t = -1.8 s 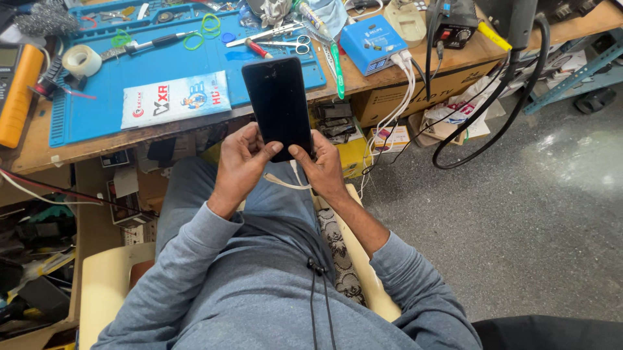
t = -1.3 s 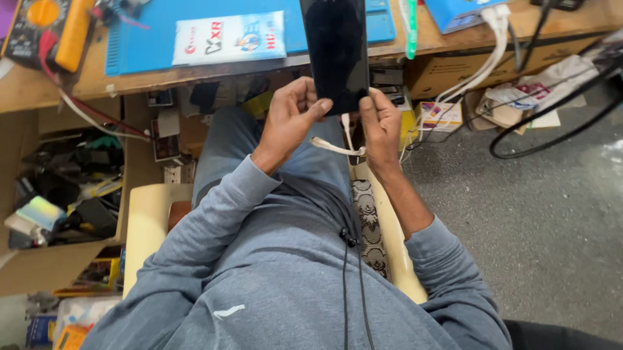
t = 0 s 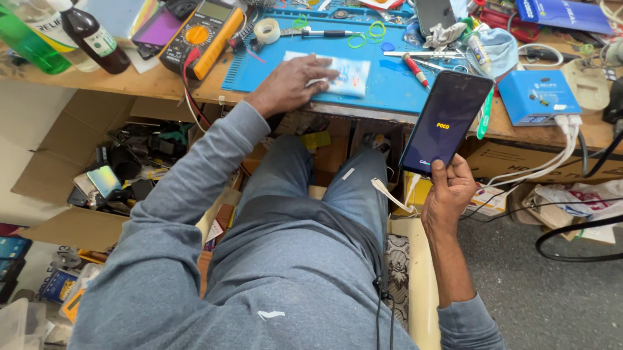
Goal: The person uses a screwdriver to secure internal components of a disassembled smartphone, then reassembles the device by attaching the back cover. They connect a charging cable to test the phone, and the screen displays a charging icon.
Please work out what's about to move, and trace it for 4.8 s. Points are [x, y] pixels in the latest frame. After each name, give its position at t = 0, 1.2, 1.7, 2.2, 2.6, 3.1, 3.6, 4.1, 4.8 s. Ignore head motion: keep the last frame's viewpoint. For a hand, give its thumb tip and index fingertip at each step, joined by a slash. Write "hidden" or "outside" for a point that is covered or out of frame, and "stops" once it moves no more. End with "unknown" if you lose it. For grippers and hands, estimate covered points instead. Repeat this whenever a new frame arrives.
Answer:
blue POCO smartphone: [446, 123] [434, 128] [416, 104] [397, 105] [395, 105] [393, 86] stops
white multi-head charging cable: [404, 206] [400, 208] [393, 192] [379, 186] [380, 186] [383, 179] stops
white XR screen protector packet: [328, 75] [317, 60] stops
green-handled brush: [485, 113] [485, 113] [485, 113] [485, 113] [485, 113] [485, 113] [494, 92] [496, 94] [498, 97]
metal tweezers: [479, 100] [479, 100] [479, 100] [479, 100] [479, 100] [479, 100] [479, 101] [479, 66] hidden
right hand: [437, 161]/[442, 152] [430, 163]/[438, 152] [415, 140]/[418, 129] [397, 137]/[400, 127] [397, 139]/[398, 128] [472, 134]/[487, 126] [479, 118]/[488, 107] [488, 74]/[491, 63] [445, 63]/[442, 64]

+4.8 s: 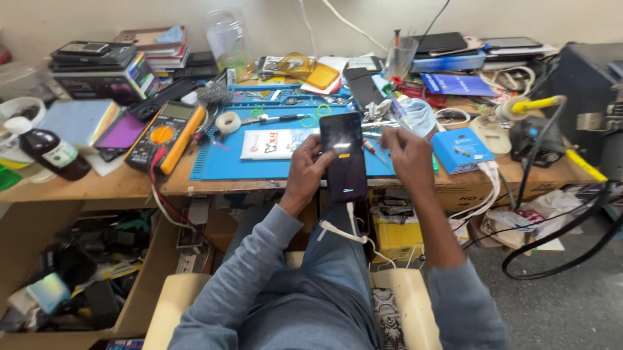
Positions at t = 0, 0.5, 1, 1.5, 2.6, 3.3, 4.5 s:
blue POCO smartphone: [344, 157] [352, 168] [326, 144] [333, 144] [327, 147] [325, 148] [318, 147]
white multi-head charging cable: [356, 238] [364, 254] [342, 227] stops
left hand: [334, 152]/[335, 142] [332, 167]/[361, 162] [308, 148]/[345, 151] [323, 145]/[348, 152] [313, 150]/[344, 153] [311, 151]/[341, 152] [305, 154]/[338, 154]
right hand: [384, 133]/[382, 133] [370, 194]/[363, 180] [376, 188]/[380, 178] [376, 188]/[378, 182] [368, 215]/[369, 184] [378, 191]/[373, 180] [373, 192]/[370, 181]

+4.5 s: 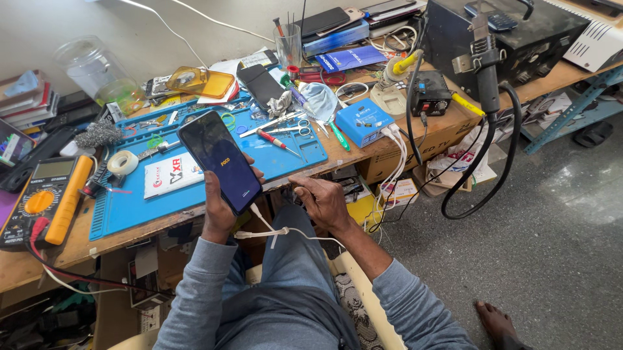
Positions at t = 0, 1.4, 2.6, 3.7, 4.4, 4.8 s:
white multi-head charging cable: [274, 232] [276, 232] [274, 234] [279, 245] [279, 235] [277, 235]
left hand: [205, 175]/[247, 162] [208, 170]/[245, 160] [209, 169]/[249, 158] [184, 163]/[233, 143] [197, 152]/[243, 139] [194, 156]/[234, 138]

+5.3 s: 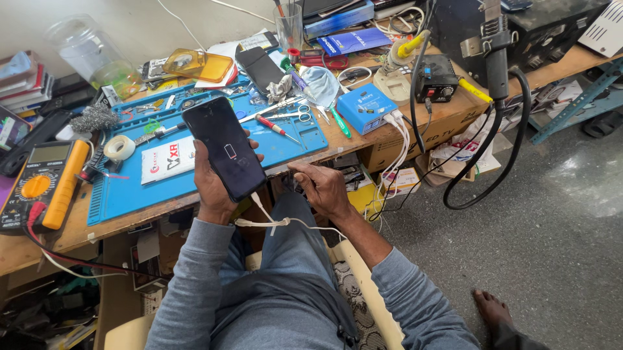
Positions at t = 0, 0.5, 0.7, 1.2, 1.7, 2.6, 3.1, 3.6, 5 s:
blue POCO smartphone: [224, 148] [232, 148] [232, 147] [232, 147] [232, 148] [237, 166] [231, 182] [230, 182] [240, 150]
white multi-head charging cable: [276, 223] [276, 223] [276, 223] [276, 223] [276, 223] [278, 242] [271, 248] [297, 244] [293, 229]
left hand: [192, 143]/[232, 126] [201, 141]/[243, 129] [200, 140]/[245, 128] [200, 141]/[245, 126] [199, 142]/[246, 127] [212, 173]/[238, 138] [174, 162]/[203, 139] [190, 140]/[212, 119] [245, 143]/[267, 123]
right hand: [294, 174]/[290, 165] [300, 171]/[293, 162] [299, 170]/[293, 162] [297, 170]/[293, 162] [298, 170]/[293, 162] [264, 228]/[272, 166] [258, 241]/[276, 169] [277, 207]/[268, 209] [282, 190]/[270, 188]

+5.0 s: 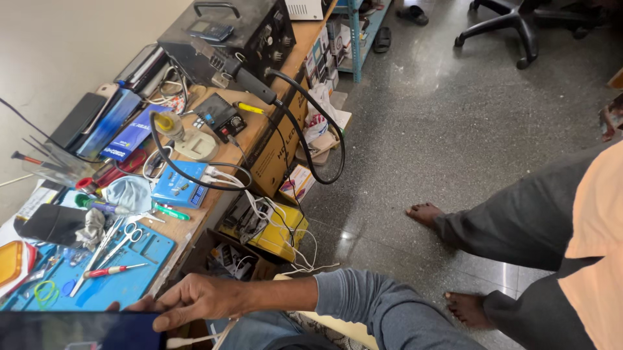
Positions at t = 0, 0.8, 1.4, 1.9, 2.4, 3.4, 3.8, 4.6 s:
blue POCO smartphone: [83, 331] [74, 331] [72, 333] [43, 339] [116, 272] [196, 146] [195, 149] [233, 117]
white multi-head charging cable: [209, 337] [181, 341] [177, 345] [192, 346] [238, 328] [271, 255] [274, 255] [275, 230]
left hand: [82, 321]/[100, 274] [44, 344]/[56, 302] [33, 349]/[54, 303] outside/[79, 317] outside/[42, 318] [61, 334]/[15, 332] [55, 334]/[15, 333] outside/[13, 341]
right hand: [163, 321]/[155, 326] [158, 321]/[155, 333] outside/[151, 307] [164, 305]/[157, 296] [197, 286]/[184, 291] [259, 198]/[243, 199] [260, 198]/[243, 200] [270, 179]/[256, 169]

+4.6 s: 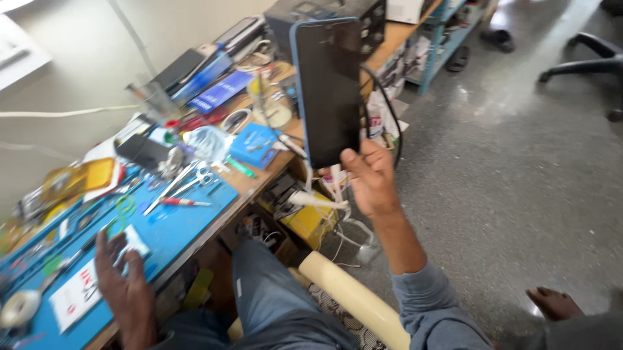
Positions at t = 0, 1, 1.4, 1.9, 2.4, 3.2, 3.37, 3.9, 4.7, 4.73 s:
blue POCO smartphone: [328, 92] [202, 226] [203, 229] [204, 230] [182, 220] [210, 192] [212, 131] [239, 84] [217, 86] [215, 89]
white multi-head charging cable: [336, 204] [274, 281] [273, 284] [273, 284] [250, 274] [300, 273] [369, 233] [353, 213] [317, 196] [316, 196]
left hand: [132, 254]/[102, 233] [128, 248]/[197, 189] [138, 243]/[192, 192] [143, 241]/[194, 197] [128, 223]/[179, 193] [139, 265]/[127, 207] [153, 217]/[121, 199] [180, 220]/[146, 200] [177, 242]/[115, 217] [174, 240]/[111, 215]
right hand: [345, 156]/[332, 145] [253, 242]/[245, 241] [251, 247]/[242, 245] [249, 245]/[240, 246] [252, 223]/[250, 199] [295, 245]/[263, 155] [355, 214]/[304, 95] [348, 184]/[310, 73] [297, 167]/[268, 83] [296, 168]/[267, 85]

